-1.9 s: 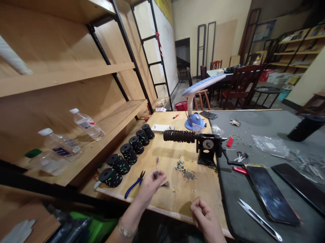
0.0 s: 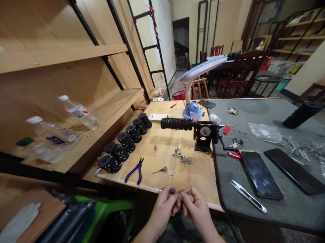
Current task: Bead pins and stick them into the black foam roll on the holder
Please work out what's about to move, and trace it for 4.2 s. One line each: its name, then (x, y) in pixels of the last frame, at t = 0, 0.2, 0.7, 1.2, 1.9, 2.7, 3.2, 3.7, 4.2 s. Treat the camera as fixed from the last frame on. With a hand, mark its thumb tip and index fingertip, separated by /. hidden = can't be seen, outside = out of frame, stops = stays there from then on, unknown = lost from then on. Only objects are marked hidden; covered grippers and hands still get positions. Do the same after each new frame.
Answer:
left hand: (180, 192)/(175, 197) (180, 193)/(176, 199) (179, 192)/(174, 200) (180, 194)/(174, 202) (179, 198)/(175, 205) (183, 195)/(178, 204) (182, 193)/(177, 201) (183, 194)/(177, 201) (185, 194)/(180, 201)

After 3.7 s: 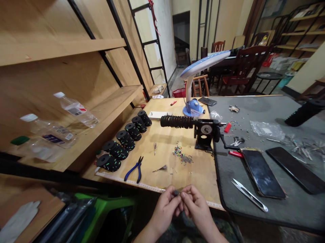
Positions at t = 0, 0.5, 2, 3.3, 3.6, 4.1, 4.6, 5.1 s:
left hand: (183, 194)/(177, 200) (185, 193)/(180, 200) (186, 196)/(182, 200) (171, 176)/(173, 177) (174, 182)/(177, 183) (185, 191)/(183, 197) (180, 187)/(178, 191) (182, 188)/(178, 193)
right hand: (182, 191)/(182, 197) (183, 189)/(184, 196) (188, 184)/(189, 191) (184, 194)/(189, 201) (189, 190)/(190, 198) (186, 193)/(183, 187) (183, 190)/(187, 197) (185, 189)/(187, 196)

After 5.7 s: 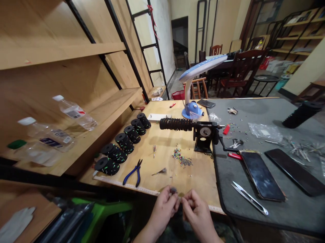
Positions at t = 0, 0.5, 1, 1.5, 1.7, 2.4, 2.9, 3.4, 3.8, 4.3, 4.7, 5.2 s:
left hand: (180, 191)/(175, 196) (181, 192)/(176, 197) (181, 192)/(176, 196) (183, 192)/(178, 199) (184, 193)/(178, 199) (183, 194)/(180, 198) (186, 198)/(182, 202) (184, 200)/(180, 200) (184, 196)/(181, 200) (181, 192)/(180, 195) (174, 184)/(178, 185) (171, 181)/(174, 181)
right hand: (181, 196)/(184, 206) (181, 196)/(183, 204) (181, 197)/(184, 205) (181, 194)/(182, 201) (181, 193)/(182, 200) (182, 189)/(183, 196) (183, 191)/(185, 195) (186, 189)/(187, 194) (187, 189)/(187, 195) (181, 193)/(181, 198) (178, 197)/(181, 203) (186, 191)/(187, 199)

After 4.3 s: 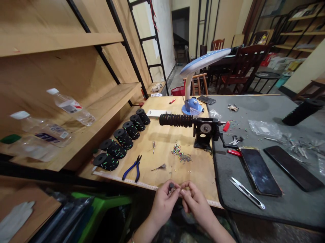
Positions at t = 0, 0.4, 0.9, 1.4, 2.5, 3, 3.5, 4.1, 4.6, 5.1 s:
thin beading pin: (181, 190) (179, 188) (180, 188) (184, 189) (206, 180) (208, 181) (200, 181) (187, 178) stops
left hand: (180, 187)/(180, 190) (173, 180)/(177, 180) (170, 176)/(173, 177) (183, 186)/(180, 190) (208, 156)/(210, 157) (208, 155)/(211, 158) (196, 168)/(193, 169) (185, 172)/(186, 174) stops
right hand: (181, 188)/(181, 193) (178, 192)/(180, 198) (185, 187)/(186, 194) (187, 186)/(184, 190) (208, 180)/(204, 186) (211, 180)/(206, 186) (202, 181)/(200, 186) (188, 180)/(187, 186) stops

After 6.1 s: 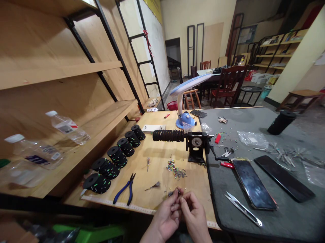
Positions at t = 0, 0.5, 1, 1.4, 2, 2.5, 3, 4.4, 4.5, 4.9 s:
thin beading pin: (181, 196) (180, 193) (180, 193) (175, 198) (159, 200) (143, 196) (142, 193) (167, 207) (173, 206) (178, 213)
right hand: (181, 196)/(181, 204) (181, 195)/(181, 201) (180, 192)/(181, 200) (174, 197)/(175, 206) (167, 200)/(167, 205) (154, 203)/(147, 199) (149, 203)/(142, 203) (167, 206)/(172, 214) (172, 206)/(177, 214) (181, 207)/(184, 215)

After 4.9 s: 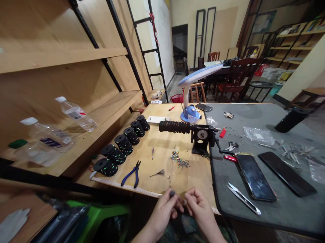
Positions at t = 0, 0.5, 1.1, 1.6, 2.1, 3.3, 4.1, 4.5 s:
left hand: (180, 193)/(179, 201) (183, 196)/(180, 202) (179, 196)/(177, 206) (178, 195)/(178, 205) (178, 195)/(178, 205) (177, 198)/(179, 205) (175, 203)/(180, 207) (178, 202)/(180, 211)
right hand: (185, 192)/(187, 199) (183, 195)/(185, 204) (181, 196)/(183, 206) (179, 194)/(183, 205) (178, 195)/(182, 205) (178, 194)/(182, 204) (179, 194)/(180, 200) (181, 191)/(183, 197)

